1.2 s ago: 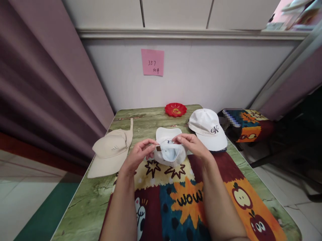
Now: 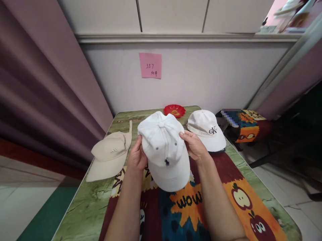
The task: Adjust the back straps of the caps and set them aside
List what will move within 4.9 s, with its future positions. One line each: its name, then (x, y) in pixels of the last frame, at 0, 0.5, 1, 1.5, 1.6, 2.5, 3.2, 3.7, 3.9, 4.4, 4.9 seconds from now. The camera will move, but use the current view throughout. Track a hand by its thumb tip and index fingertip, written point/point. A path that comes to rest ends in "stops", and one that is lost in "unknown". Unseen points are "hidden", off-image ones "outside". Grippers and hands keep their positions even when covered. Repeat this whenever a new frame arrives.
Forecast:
white cap with navy polo logo: (165, 149) (172, 148) (153, 135) (169, 120) (179, 111) (209, 122) (206, 124) stops
beige baseball cap: (109, 155) (109, 155) (109, 155) (109, 155) (109, 155) (109, 155) (109, 155) (109, 155) (109, 151) (118, 153) (127, 151)
left hand: (141, 135)/(146, 130) (146, 136)/(159, 132) (140, 136)/(141, 129) (159, 140)/(160, 134) (164, 143)/(166, 138) (159, 140)/(160, 139) (155, 140)/(154, 140) unknown
right hand: (179, 134)/(175, 132) (186, 128)/(170, 127) (186, 126)/(166, 131) (186, 127)/(186, 120) (195, 124)/(196, 117) (221, 134)/(223, 129) (222, 135)/(226, 133) (204, 129)/(204, 126) (203, 129)/(203, 126) (200, 128)/(199, 127) (184, 131)/(183, 132)

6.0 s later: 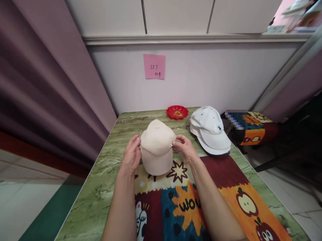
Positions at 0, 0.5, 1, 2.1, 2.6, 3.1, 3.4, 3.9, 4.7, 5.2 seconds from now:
beige baseball cap: (157, 145) (161, 142) (164, 158) (168, 164) (169, 164) (168, 159) (168, 158) (168, 156) (165, 161) (165, 161)
left hand: (141, 139)/(140, 136) (149, 145)/(144, 142) (157, 149)/(156, 149) (159, 147)/(158, 146) (168, 153)/(168, 146) (160, 144)/(160, 140) (160, 144)/(158, 140) stops
right hand: (173, 143)/(175, 139) (182, 145)/(182, 141) (177, 146)/(175, 145) (168, 148)/(168, 151) (167, 147)/(171, 153) (180, 137)/(177, 143) (175, 140)/(171, 144) (188, 129)/(187, 133) (165, 145)/(166, 151) (167, 145)/(168, 151)

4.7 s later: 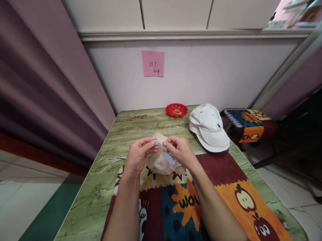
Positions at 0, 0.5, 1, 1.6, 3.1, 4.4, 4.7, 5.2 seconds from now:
left hand: (158, 142)/(156, 140) (158, 143)/(156, 140) (158, 143)/(157, 140) (159, 144)/(156, 141) (160, 144)/(157, 142) (162, 145)/(158, 144) (163, 145)/(159, 144) (163, 151)/(164, 143)
right hand: (164, 143)/(165, 149) (166, 143)/(167, 149) (164, 146)/(167, 152) (163, 147)/(164, 151) (165, 148)/(168, 151) (163, 149)/(166, 152) (166, 151)/(164, 152) (164, 152)/(166, 153)

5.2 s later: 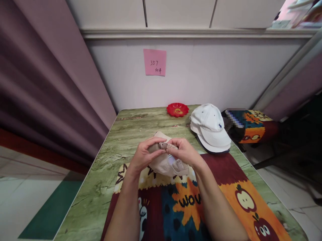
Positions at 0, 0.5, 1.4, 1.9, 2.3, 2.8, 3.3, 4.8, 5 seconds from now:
beige baseball cap: (166, 160) (166, 159) (166, 158) (166, 158) (165, 158) (165, 158) (165, 156) (166, 152) (166, 152)
left hand: (164, 150)/(166, 142) (165, 147)/(167, 142) (165, 148)/(164, 143) (163, 150)/(163, 145) (162, 150)/(162, 145) (163, 151)/(163, 146) (160, 148)/(163, 148) (154, 148)/(157, 151) (155, 148)/(157, 150)
right hand: (165, 151)/(167, 152) (167, 148)/(166, 145) (165, 145)/(168, 148) (168, 146)/(170, 148) (166, 146)/(166, 147) (165, 149)/(168, 152) (167, 147)/(168, 153) (171, 145)/(173, 150) (172, 145)/(174, 150)

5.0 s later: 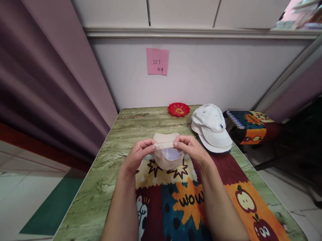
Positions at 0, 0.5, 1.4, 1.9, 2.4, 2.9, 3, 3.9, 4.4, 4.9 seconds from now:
beige baseball cap: (168, 151) (168, 151) (163, 145) (173, 159) (168, 153) (163, 140) (165, 136) (149, 133) (139, 132) (153, 133)
left hand: (156, 147)/(159, 149) (158, 146)/(160, 148) (145, 134)/(146, 132) (154, 147)/(164, 142) (147, 135)/(155, 129) (135, 134)/(146, 126) (137, 133)/(149, 125) (130, 134)/(134, 124) (124, 136)/(126, 126) (142, 133)/(147, 128)

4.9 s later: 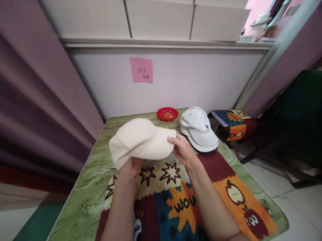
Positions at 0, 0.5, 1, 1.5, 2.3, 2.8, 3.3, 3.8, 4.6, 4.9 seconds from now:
beige baseball cap: (141, 141) (199, 121) (200, 122) (200, 123) (200, 124) (200, 124) (198, 125) (200, 128) stops
left hand: (130, 142)/(136, 137) (141, 144)/(144, 141) (141, 144)/(144, 141) (140, 144)/(144, 141) (139, 144)/(142, 141) (141, 143)/(144, 141) (142, 144)/(144, 142) (153, 148)/(142, 131) stops
right hand: (168, 138)/(166, 134) (209, 130)/(210, 128) unknown

